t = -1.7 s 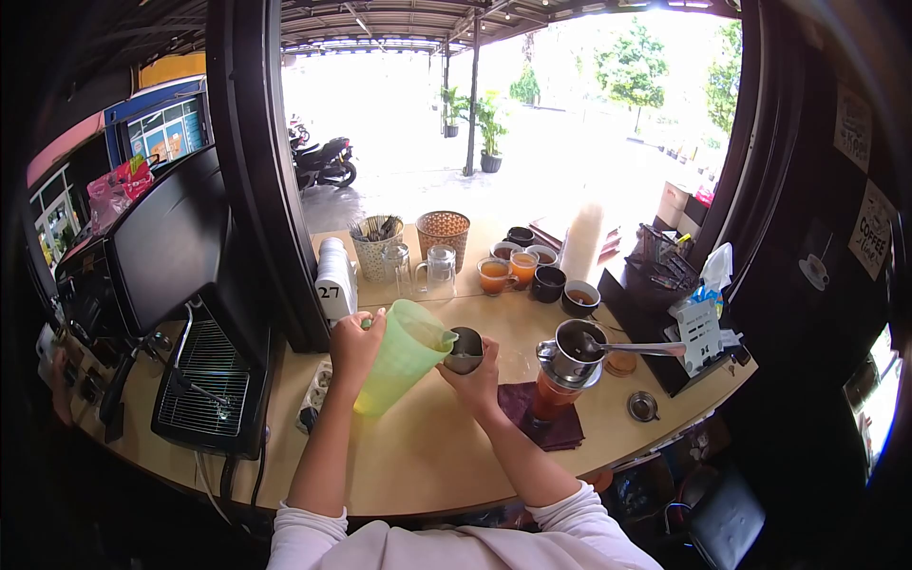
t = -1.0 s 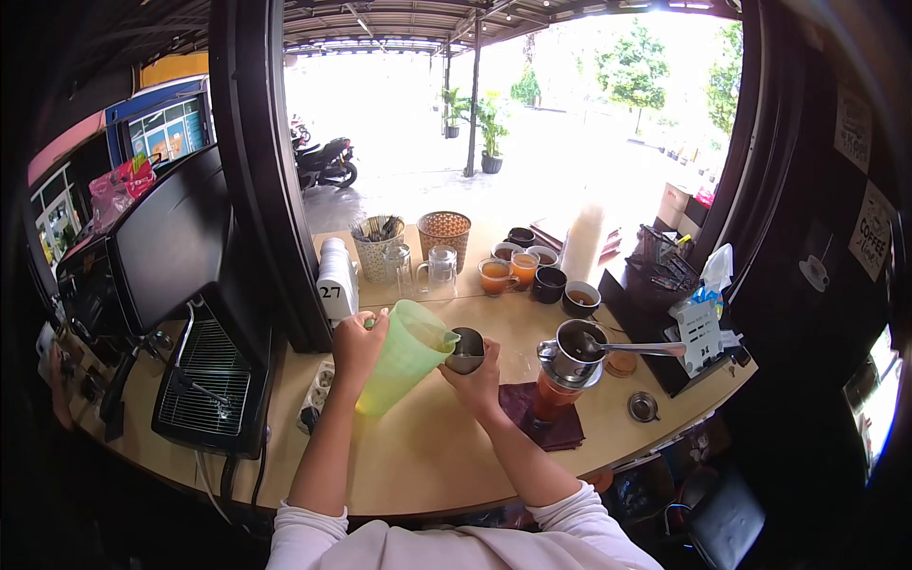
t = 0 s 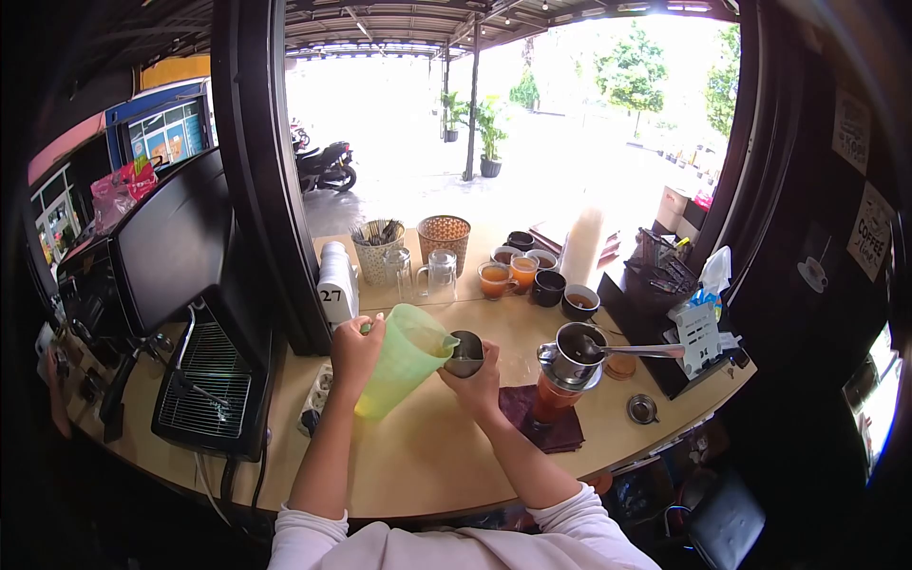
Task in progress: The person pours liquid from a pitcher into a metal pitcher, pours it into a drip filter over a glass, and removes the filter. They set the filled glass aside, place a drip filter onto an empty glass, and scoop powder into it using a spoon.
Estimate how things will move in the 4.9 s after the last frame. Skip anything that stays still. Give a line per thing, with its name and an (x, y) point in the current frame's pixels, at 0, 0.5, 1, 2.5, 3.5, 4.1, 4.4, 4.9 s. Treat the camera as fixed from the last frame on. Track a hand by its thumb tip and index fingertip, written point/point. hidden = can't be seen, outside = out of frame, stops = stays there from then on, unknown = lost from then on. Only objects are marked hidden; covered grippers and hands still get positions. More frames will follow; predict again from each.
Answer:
small metal pitcher: (463, 355) (464, 353) (459, 356) (465, 358) (507, 407) (509, 336) (507, 315) (521, 307)
left hand: (381, 315)/(373, 329) (371, 316)/(367, 338) (359, 320)/(365, 340) (345, 345)/(320, 332) (446, 381)/(475, 381) (465, 288)/(494, 300) (472, 264)/(493, 277) (490, 252)/(507, 270)
right hand: (442, 368)/(480, 346) (438, 368)/(479, 344) (434, 372)/(477, 345) (442, 376)/(484, 352) (503, 447)/(519, 378) (643, 377)/(641, 357) (646, 354)/(639, 348) (660, 340)/(658, 341)

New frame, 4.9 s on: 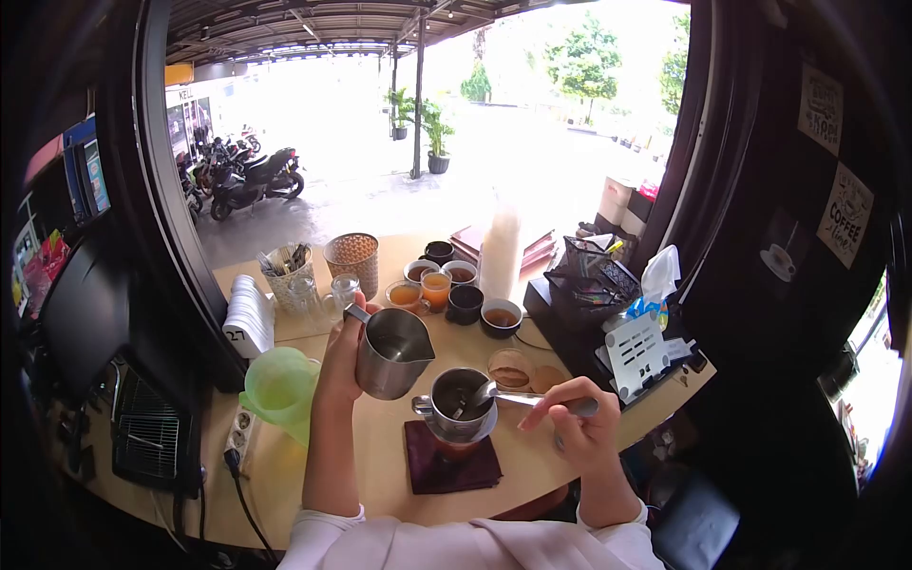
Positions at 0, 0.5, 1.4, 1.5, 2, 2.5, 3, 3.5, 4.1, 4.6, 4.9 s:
long metal spoon: (530, 400) (511, 382) (509, 379) (506, 375) (508, 370) (505, 372) (505, 372) (506, 371) (505, 369) (499, 372) (500, 375)
left hand: (351, 296)/(377, 312) (372, 290)/(394, 314) (391, 313)/(405, 319) (391, 314)/(405, 318) (388, 325)/(407, 321) (385, 318)/(403, 317) (384, 318)/(403, 317) (381, 316)/(399, 316) (382, 322)/(401, 321) stops
right hand: (545, 404)/(544, 403) (538, 379)/(517, 379) (543, 365)/(519, 375) (532, 367)/(516, 372) (533, 351)/(517, 357) (523, 349)/(521, 354) (522, 349)/(520, 355) (525, 349)/(521, 355) (524, 347)/(518, 354) (510, 364)/(513, 361) (512, 381)/(510, 372)

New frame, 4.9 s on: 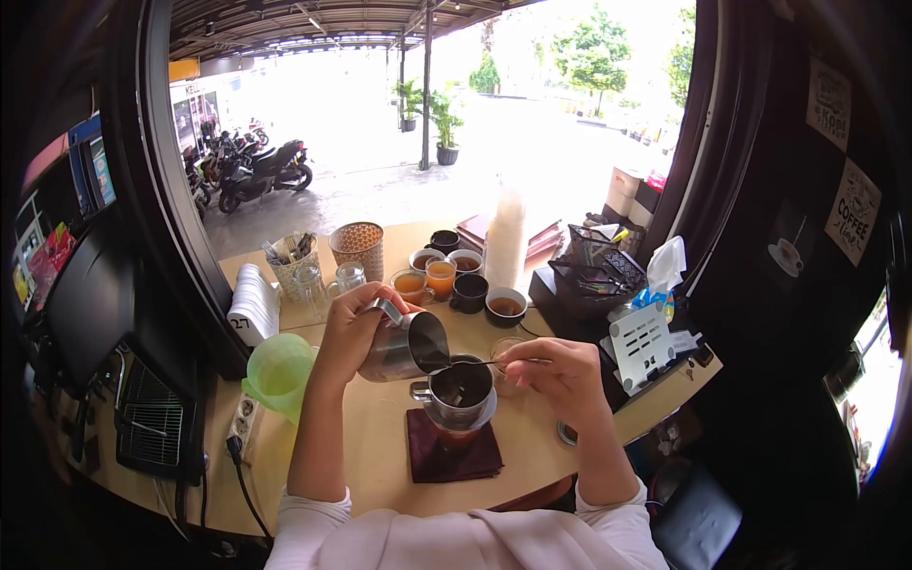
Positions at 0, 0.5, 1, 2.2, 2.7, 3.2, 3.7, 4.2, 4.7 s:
right hand: (510, 367)/(508, 358) (519, 358)/(522, 357) (523, 354)/(525, 356) (522, 351)/(520, 365) (532, 347)/(532, 359) (537, 348)/(531, 363) (527, 352)/(527, 362) (539, 343)/(535, 359) (534, 348)/(529, 363)

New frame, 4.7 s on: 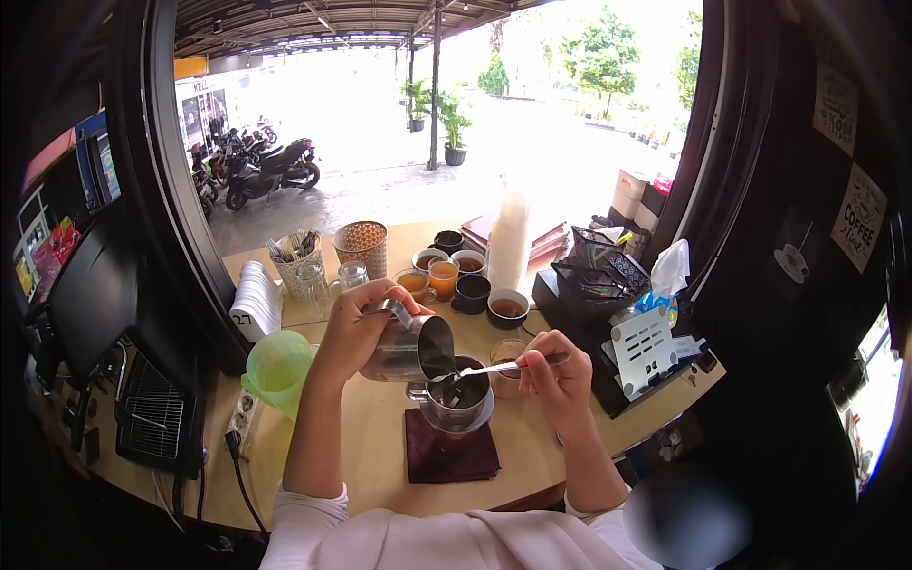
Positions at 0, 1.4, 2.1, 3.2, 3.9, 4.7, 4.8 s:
small metal pitcher: (410, 349) (408, 348) (405, 350) (403, 345) (393, 333) (411, 363) (413, 365)
long metal spoon: (506, 366) (513, 369) (507, 367) (500, 366) (507, 377) (509, 387) (507, 390)
left hand: (392, 317)/(405, 306) (386, 319)/(407, 305) (387, 316)/(400, 307) (392, 318)/(411, 305) (360, 279)/(384, 293) (387, 332)/(403, 343) (389, 333)/(405, 344)
right hand: (530, 351)/(525, 366) (547, 348)/(536, 362) (532, 350)/(526, 366) (525, 353)/(522, 363) (531, 361)/(525, 372) (546, 383)/(537, 389) (540, 386)/(532, 392)

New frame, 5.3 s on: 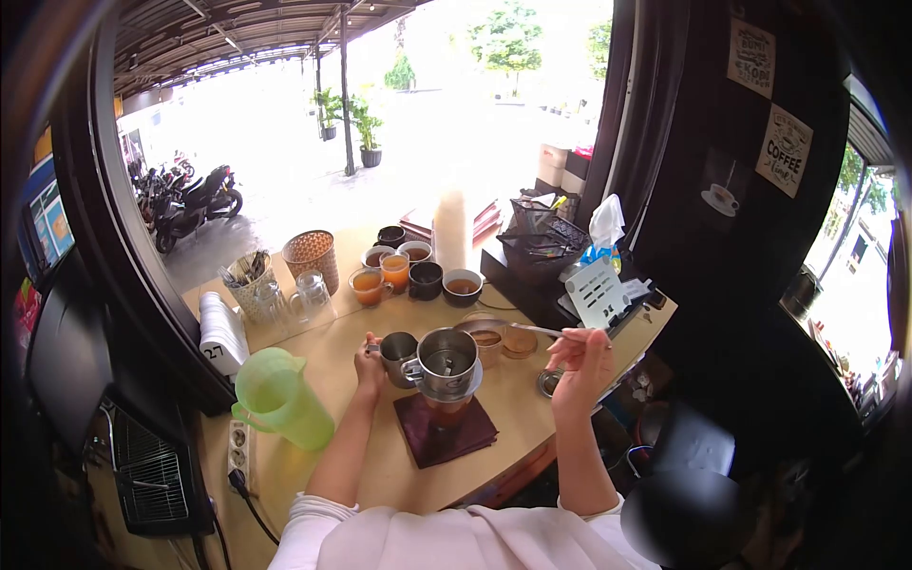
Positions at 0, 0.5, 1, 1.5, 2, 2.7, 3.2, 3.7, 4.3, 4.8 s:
long metal spoon: (530, 328) (558, 342) (565, 375) (572, 374) (567, 377) (581, 378) stops
left hand: (367, 332)/(383, 342) (370, 336)/(385, 347) (356, 365)/(347, 353) (376, 385)/(376, 374) (377, 393)/(390, 391) (417, 414)/(407, 385) (458, 430)/(440, 404) stops
right hand: (601, 334)/(570, 332) (596, 359)/(579, 352) (608, 365)/(591, 372) (602, 354)/(601, 363) (595, 361)/(599, 369) (557, 375)/(567, 367) (446, 389)/(450, 327) (446, 387)/(448, 333) (450, 385)/(454, 328) (450, 383)/(457, 326)

